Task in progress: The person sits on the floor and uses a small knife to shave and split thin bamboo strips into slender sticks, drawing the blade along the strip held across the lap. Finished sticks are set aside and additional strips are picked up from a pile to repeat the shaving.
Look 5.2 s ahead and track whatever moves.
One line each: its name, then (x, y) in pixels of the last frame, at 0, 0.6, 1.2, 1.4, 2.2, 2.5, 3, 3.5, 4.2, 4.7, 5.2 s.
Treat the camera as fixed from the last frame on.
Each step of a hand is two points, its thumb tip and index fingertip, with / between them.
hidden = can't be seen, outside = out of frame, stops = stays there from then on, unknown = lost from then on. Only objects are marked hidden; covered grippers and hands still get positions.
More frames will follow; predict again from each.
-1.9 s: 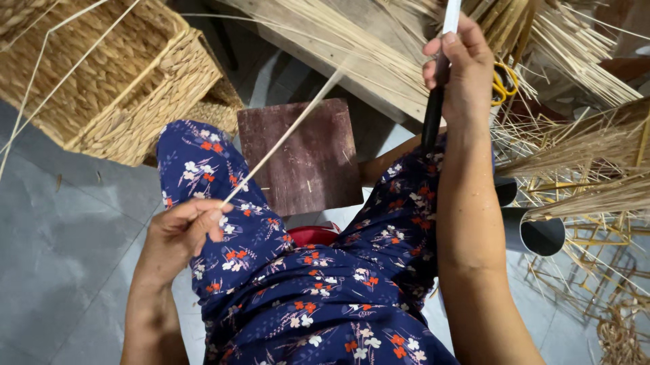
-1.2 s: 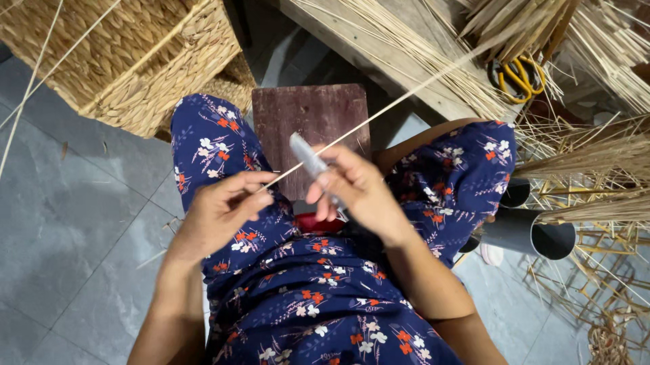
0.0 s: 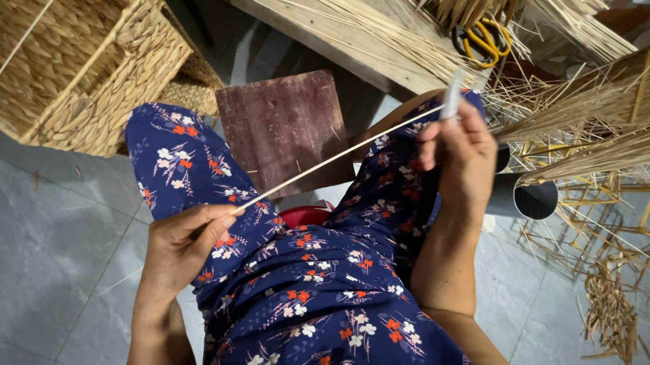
small knife with black handle: (445, 137) (315, 200) (427, 154) (459, 155) (322, 205) (356, 184) (431, 157) (335, 205) (374, 174) (467, 155) (321, 212)
thin bamboo strip: (289, 181) (287, 181) (298, 179) (294, 178) (305, 180) (305, 181) (289, 194) (307, 177) (305, 186) (291, 193) (319, 177)
left hand: (229, 219)/(233, 207) (264, 200)/(268, 185) (236, 212)/(241, 198) (231, 215)/(236, 200) (269, 213)/(278, 206) (258, 214)/(269, 206) (229, 227)/(238, 218) (263, 207)/(272, 201) (254, 214)/(264, 203) (231, 225)/(240, 215) (272, 205)/(280, 198)
right hand: (450, 119)/(446, 98) (309, 193)/(297, 166) (430, 141)/(430, 117) (467, 137)/(471, 114) (319, 200)/(304, 179) (355, 174)/(348, 149) (435, 150)/(437, 128) (339, 203)/(326, 166) (375, 165)/(367, 150) (477, 141)/(475, 128) (320, 204)/(308, 182)

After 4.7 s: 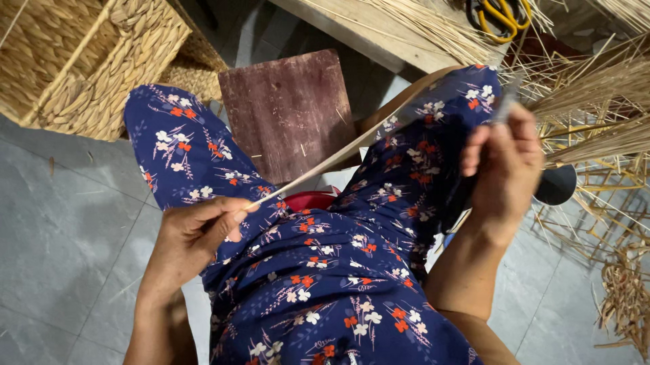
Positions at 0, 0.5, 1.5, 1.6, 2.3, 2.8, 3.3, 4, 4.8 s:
small knife with black handle: (490, 137) (331, 200) (394, 157) (412, 149) (351, 180) (424, 143) (467, 145) (332, 201) (339, 185)
thin bamboo strip: (300, 180) (328, 164) (315, 172) (306, 176) (303, 170) (298, 174) (55, 156) (284, 158) (322, 163)
left hand: (239, 213)/(248, 203) (280, 193)/(288, 186) (259, 202)/(269, 192) (252, 205)/(262, 195) (278, 189)/(289, 183) (259, 197)/(269, 192) (66, 177)/(80, 164) (239, 166)/(243, 155) (285, 186)/(290, 174)
right hand: (501, 122)/(499, 107) (329, 192)/(317, 169) (396, 146)/(393, 126) (414, 141)/(411, 123) (356, 178)/(347, 148) (426, 139)/(426, 117) (472, 135)/(470, 121) (332, 203)/(317, 162) (335, 183)/(322, 157)

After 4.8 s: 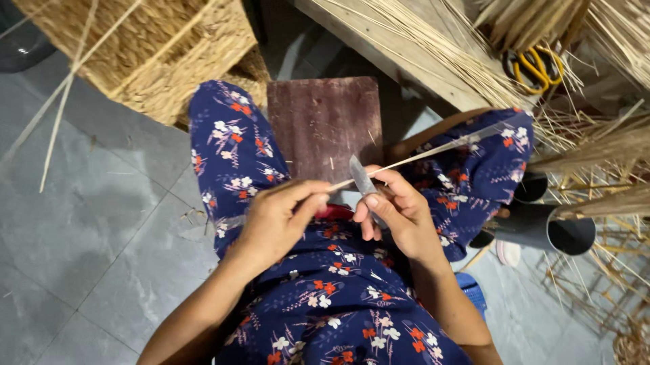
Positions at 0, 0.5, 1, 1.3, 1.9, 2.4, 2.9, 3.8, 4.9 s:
small knife with black handle: (373, 201) (406, 189) (520, 190) (425, 186) (422, 181) (526, 192) (365, 206) (523, 197) (505, 191)
thin bamboo strip: (361, 177) (355, 183) (291, 192) (317, 185) (344, 191) (280, 190) (343, 195) (309, 179) (327, 190)
left hand: (323, 193)/(329, 183) (309, 207)/(317, 201) (254, 211)/(263, 204) (292, 200)/(304, 193) (307, 207)/(316, 199) (260, 204)/(270, 193) (316, 208)/(324, 197) (269, 201)/(276, 191) (262, 212)/(270, 203)
right hand: (370, 197)/(361, 172) (406, 181)/(402, 158) (531, 173)/(542, 155) (429, 190)/(428, 162) (426, 179)/(423, 161) (534, 177)/(539, 157) (365, 203)/(355, 180) (531, 183)/(537, 158) (515, 181)/(520, 160)

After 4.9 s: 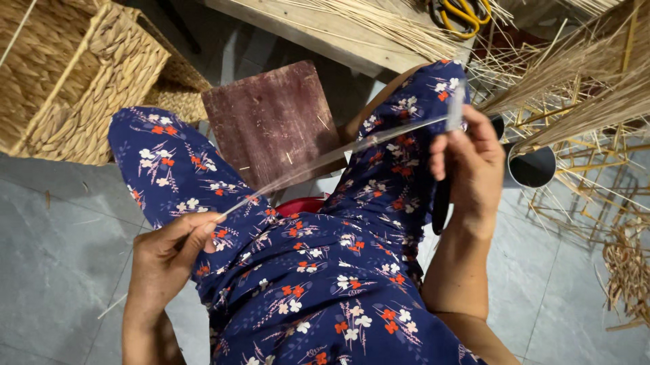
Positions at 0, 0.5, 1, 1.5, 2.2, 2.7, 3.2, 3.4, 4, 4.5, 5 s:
small knife with black handle: (450, 142) (322, 196) (419, 118) (443, 113) (347, 144) (348, 151) (348, 149) (344, 145) (319, 120) (309, 122) (313, 121)
thin bamboo strip: (269, 188) (295, 182) (271, 186) outside outside outside outside stops
left hand: (213, 227)/(218, 215) (268, 209)/(276, 200) (230, 209)/(240, 203) (4, 183)/(0, 169) outside outside outside (57, 24)/outside (283, 39)/(288, 27) (295, 32)/(296, 28) (330, 23)/(332, 19)
right hand: (457, 130)/(458, 108) (323, 194)/(308, 169) (421, 122)/(419, 108) (439, 111)/(437, 102) (340, 127)/(329, 119) (341, 131)/(331, 124) (341, 129)/(329, 124) (337, 128)/(324, 122) (313, 113)/(304, 114) (305, 118)/(293, 112) (308, 119)/(298, 118)

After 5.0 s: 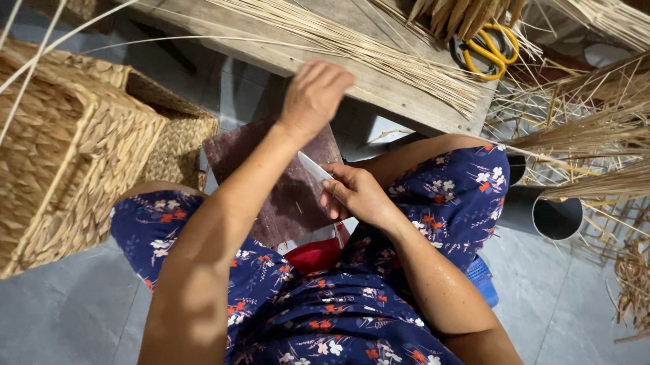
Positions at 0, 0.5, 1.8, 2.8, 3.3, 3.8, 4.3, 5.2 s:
small knife with black handle: (330, 182) (329, 205) (330, 239) (458, 243) (379, 255) (502, 230) (345, 288) (511, 233)
thin bamboo strip: hidden (361, 82) (301, 248) (296, 258) (333, 258) (307, 255) (333, 262) (300, 265)
left hand: (348, 82)/(351, 78) (368, 80)/(366, 76) (296, 264)/(296, 257) (268, 293)/(271, 283) (288, 293)/(291, 282) (255, 309)/(259, 298) (300, 289)/(303, 280) (257, 307)/(263, 296)
right hand: (325, 183)/(314, 177) (326, 207)/(309, 205) (327, 242)/(313, 221) (458, 244)/(459, 204) (382, 253)/(370, 228) (513, 213)/(516, 187) (344, 291)/(324, 261) (515, 216)/(513, 188)

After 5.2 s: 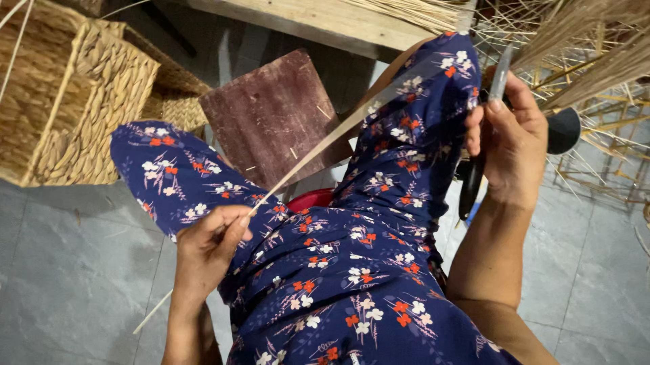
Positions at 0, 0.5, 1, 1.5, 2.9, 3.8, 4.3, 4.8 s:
small knife with black handle: (487, 122) (322, 188) (385, 143) (480, 120) (450, 123) (436, 129) (339, 183) (364, 152)
thin bamboo strip: (284, 179) (305, 176) (305, 180) (286, 195) (292, 200) (290, 197) (285, 185) (304, 176)
left hand: (245, 219)/(250, 209) (281, 203)/(285, 195) (261, 220)/(267, 212) (243, 233)/(249, 225) (242, 232)/(248, 223) (238, 235)/(244, 225) (262, 212)/(267, 202) (259, 217)/(265, 209)
right hand: (488, 99)/(485, 75) (320, 189)/(301, 167) (383, 139)/(374, 116) (484, 95)/(484, 74) (453, 106)/(450, 83) (436, 115)/(434, 91) (340, 184)/(322, 150) (364, 151)/(352, 127)

